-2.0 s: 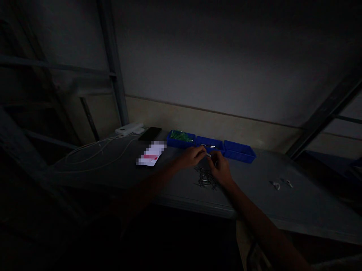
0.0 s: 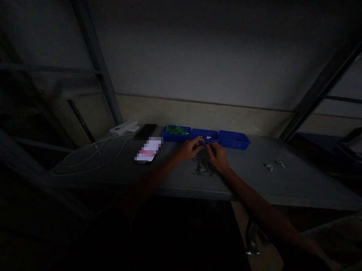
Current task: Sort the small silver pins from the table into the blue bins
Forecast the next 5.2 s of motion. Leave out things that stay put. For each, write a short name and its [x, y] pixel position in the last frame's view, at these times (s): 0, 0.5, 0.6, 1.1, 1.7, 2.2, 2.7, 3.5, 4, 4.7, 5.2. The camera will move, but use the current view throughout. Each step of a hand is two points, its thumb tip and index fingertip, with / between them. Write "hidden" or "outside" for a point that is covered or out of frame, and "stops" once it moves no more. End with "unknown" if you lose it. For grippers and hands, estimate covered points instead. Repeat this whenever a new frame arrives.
left hand: [202, 150]/[204, 146] [199, 149]/[200, 149] [199, 149]/[200, 152] [201, 153]/[203, 149] [201, 149]/[199, 154] [200, 151]/[202, 148] [201, 151]/[201, 149] [201, 150]/[201, 147] [201, 150]/[201, 146] [199, 147]/[199, 148] [200, 150]/[201, 146]

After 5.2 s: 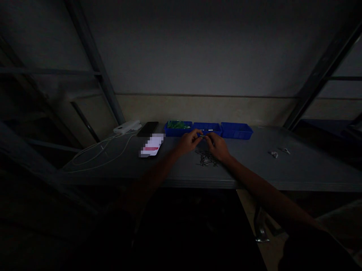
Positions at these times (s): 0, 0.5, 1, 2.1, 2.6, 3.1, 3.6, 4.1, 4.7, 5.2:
small silver pin: [204, 135] [203, 136] [203, 136] [203, 137] [217, 130] [217, 130] hidden hidden hidden hidden
small silver pin: hidden hidden hidden hidden hidden [199, 150] [197, 141] [201, 140] stops
left hand: [202, 139]/[203, 135] [202, 137]/[201, 138] [202, 137]/[202, 136] [201, 137]/[201, 138] [197, 152]/[199, 151] [197, 153]/[197, 154] [196, 141]/[195, 145] [198, 137]/[196, 143] [198, 137]/[198, 140] [198, 137]/[197, 140]
right hand: [205, 137]/[204, 140] [204, 138]/[204, 139] [204, 139]/[205, 138] [204, 139]/[204, 139] [218, 129]/[220, 131] [218, 129]/[221, 130] [218, 130]/[219, 131] [203, 143]/[203, 142] stops

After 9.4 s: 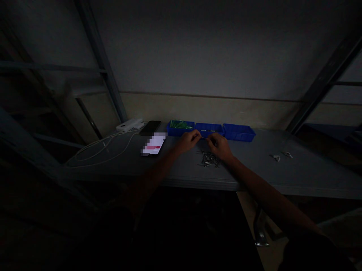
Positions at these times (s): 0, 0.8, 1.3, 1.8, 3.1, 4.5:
left hand: [201, 137]/[201, 138] [201, 136]/[199, 142] [202, 138]/[201, 138] [202, 141]/[201, 143] [200, 144]/[200, 146] [200, 138]/[201, 138]

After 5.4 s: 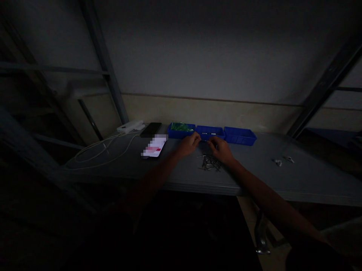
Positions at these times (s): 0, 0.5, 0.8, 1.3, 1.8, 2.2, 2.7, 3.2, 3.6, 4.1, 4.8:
small silver pin: [204, 142] [205, 139] [205, 139] [233, 133] hidden hidden hidden hidden hidden hidden hidden
small silver pin: hidden hidden hidden hidden [202, 154] [202, 143] [205, 142] [205, 142] [205, 141] [237, 134] hidden
small silver pin: hidden hidden hidden hidden hidden hidden hidden hidden hidden [205, 153] [205, 143]
left hand: [200, 138]/[200, 140] [202, 139]/[201, 141] [201, 139]/[201, 140] [202, 149]/[199, 149] [199, 155]/[200, 156] [200, 145]/[200, 147] [201, 142]/[202, 145] [201, 141]/[202, 143] [202, 141]/[202, 142] [203, 153]/[203, 152] [201, 143]/[201, 145]
right hand: [208, 142]/[207, 144] [209, 141]/[208, 143] [209, 140]/[208, 142] [232, 131]/[231, 132] [238, 134]/[239, 134] [222, 135]/[223, 134] [206, 145]/[207, 146] [208, 143]/[208, 145] [208, 143]/[207, 146] [237, 131]/[238, 133] [208, 146]/[208, 145]

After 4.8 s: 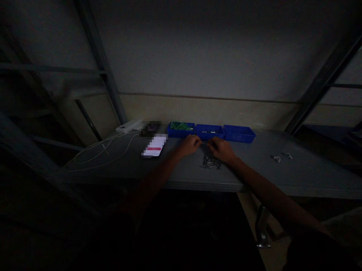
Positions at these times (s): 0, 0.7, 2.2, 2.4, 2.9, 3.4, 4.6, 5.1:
small silver pin: [205, 142] [206, 141] [239, 133] hidden hidden hidden hidden hidden
small silver pin: hidden hidden [207, 151] [207, 151] [206, 147] [208, 146] [206, 144] [207, 143]
left hand: [201, 142]/[201, 144] [202, 140]/[202, 142] [206, 152]/[204, 150] [203, 150]/[203, 151] [201, 150]/[202, 150] [205, 147]/[206, 148] stops
right hand: [208, 146]/[207, 144] [209, 143]/[209, 143] [239, 130]/[239, 132] [234, 132]/[236, 133] [209, 148]/[210, 148] [211, 147]/[210, 147] [209, 145]/[208, 145] [208, 144]/[210, 147]

